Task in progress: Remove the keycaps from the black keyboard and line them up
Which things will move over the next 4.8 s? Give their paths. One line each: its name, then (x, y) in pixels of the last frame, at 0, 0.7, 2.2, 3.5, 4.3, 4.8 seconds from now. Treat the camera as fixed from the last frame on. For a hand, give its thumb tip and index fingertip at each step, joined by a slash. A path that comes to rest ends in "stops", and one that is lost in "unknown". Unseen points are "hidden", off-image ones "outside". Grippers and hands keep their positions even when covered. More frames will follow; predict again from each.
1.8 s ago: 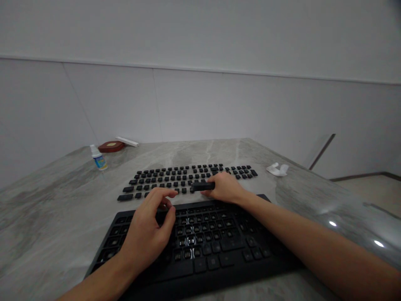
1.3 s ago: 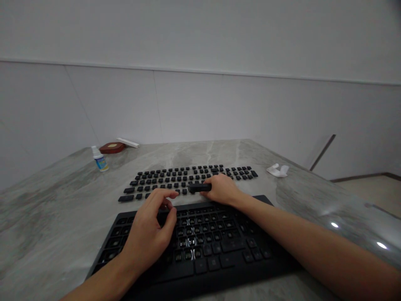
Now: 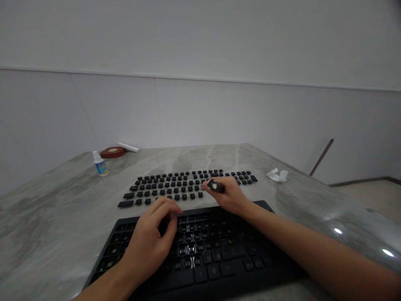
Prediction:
black keycap puller: (217, 186) (253, 215) (233, 276) (225, 271) (233, 277) (230, 272)
left hand: (175, 216)/(182, 217) (210, 226)/(207, 233) (199, 249)/(206, 256) (206, 249)/(211, 253) (211, 249)/(209, 250) (210, 250)/(209, 251)
right hand: (207, 188)/(205, 195) (226, 220)/(217, 222) (222, 268)/(228, 269) (224, 265)/(232, 265) (223, 269)/(228, 263) (223, 265)/(231, 264)

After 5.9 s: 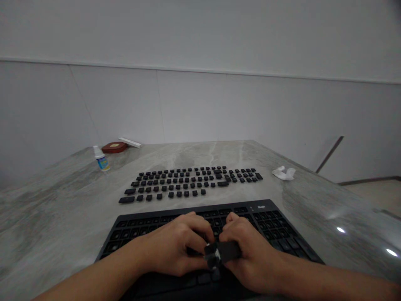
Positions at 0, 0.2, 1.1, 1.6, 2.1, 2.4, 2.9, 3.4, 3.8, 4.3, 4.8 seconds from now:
black keycap puller: (224, 253) (223, 260) (248, 240) (245, 244) (222, 234) (212, 185) (211, 188) (207, 188) (206, 190) (253, 177) (257, 229)
black keycap: hidden hidden (214, 242) (208, 221) (214, 209) hidden hidden hidden hidden (212, 190) (212, 190)
left hand: (216, 272)/(209, 269) (213, 267)/(212, 272) (209, 249)/(217, 248) (209, 227)/(210, 201) (203, 209)/(208, 194) (177, 178)/(193, 182) (173, 177)/(187, 179) (170, 177)/(183, 178) (171, 177)/(183, 178) (171, 178)/(188, 178) (185, 199)/(203, 189)
right hand: (223, 255)/(237, 266) (225, 258)/(235, 269) (225, 229)/(242, 249) (227, 219)/(214, 212) (221, 211)/(213, 206) (217, 190)/(211, 187) (214, 194)/(210, 192) (207, 193)/(203, 186) (206, 194)/(203, 190) (231, 175)/(224, 189) (227, 250)/(220, 236)

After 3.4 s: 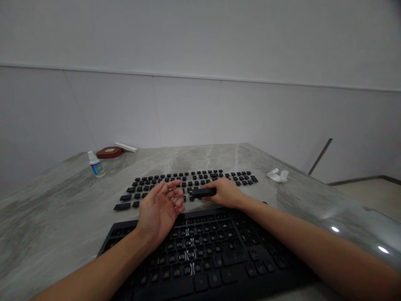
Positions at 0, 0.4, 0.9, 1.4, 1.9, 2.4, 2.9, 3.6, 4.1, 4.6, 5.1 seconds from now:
black keycap puller: (204, 192) (203, 194) (248, 180) (252, 232) (261, 254) (245, 268) (251, 280) (224, 260) (230, 253) (232, 237) (248, 228)
left hand: (167, 182)/(180, 183) (168, 182)/(180, 183) (167, 183)/(185, 182) (182, 204)/(200, 194) (210, 249)/(213, 248) (217, 259)/(214, 263) (212, 262)/(214, 266) (209, 256)/(216, 261) (208, 251)/(214, 256) (219, 270)/(231, 269) (210, 256)/(223, 254)
right hand: (204, 197)/(200, 191) (203, 198)/(200, 195) (227, 179)/(220, 193) (224, 255)/(217, 240) (222, 239)/(227, 242) (214, 243)/(228, 242) (229, 265)/(235, 258) (235, 264)/(244, 264) (232, 261)/(245, 267) (228, 249)/(242, 253) (227, 236)/(245, 248)

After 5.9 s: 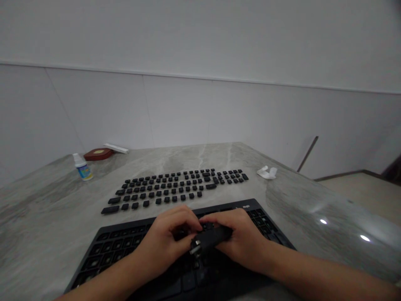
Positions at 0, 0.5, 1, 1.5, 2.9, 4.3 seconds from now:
black keycap puller: (212, 238) (212, 186) (205, 192) (215, 180) (206, 194) (205, 195)
black keycap: (204, 227) (205, 213) (206, 202) (206, 193) stops
left hand: (197, 236)/(199, 235) (192, 223)/(195, 210) (188, 216)/(191, 212) (184, 207)/(183, 204) (179, 205)/(178, 201) (180, 205)/(178, 200)
right hand: (209, 241)/(199, 228) (211, 198)/(207, 192) (211, 195)/(206, 191) (213, 186)/(208, 186) (212, 197)/(200, 195) (212, 197)/(198, 192)

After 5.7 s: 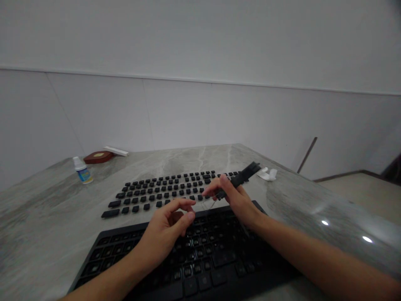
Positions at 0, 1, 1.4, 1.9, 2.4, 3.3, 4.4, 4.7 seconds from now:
black keycap puller: (238, 180) (233, 198) (233, 197) (242, 224) (245, 274) (246, 292) stops
left hand: (194, 213)/(195, 207) (195, 217)/(188, 223) (195, 219)/(191, 222) (201, 236)/(199, 236) (198, 251)/(206, 254) (194, 255)/(212, 260) (193, 258)/(212, 261) (193, 259)/(212, 262)
right hand: (218, 178)/(204, 198) (207, 201)/(197, 219) (206, 199)/(198, 218) (209, 236)/(221, 239) (231, 263)/(237, 255) (247, 299)/(231, 275) (250, 300)/(235, 272) (250, 299)/(236, 271)

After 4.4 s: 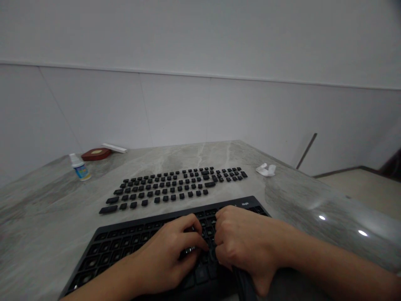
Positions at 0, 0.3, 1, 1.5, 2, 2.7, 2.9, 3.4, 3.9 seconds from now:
black keycap puller: (244, 283) (245, 286) (248, 279) (230, 248) (227, 228) (225, 230) (224, 231) (224, 233) (223, 234)
left hand: (190, 253)/(209, 255) (191, 253)/(210, 256) (200, 253)/(210, 256) (201, 253)/(209, 257) (202, 255)/(215, 255) (209, 259)/(221, 268) (210, 258)/(223, 265) (215, 256)/(214, 263) (215, 256)/(213, 264)
right hand: (247, 292)/(232, 266) (246, 291)/(233, 265) (229, 270)/(240, 266) (224, 249)/(238, 252) (221, 246)/(232, 248) (224, 248)/(235, 250) stops

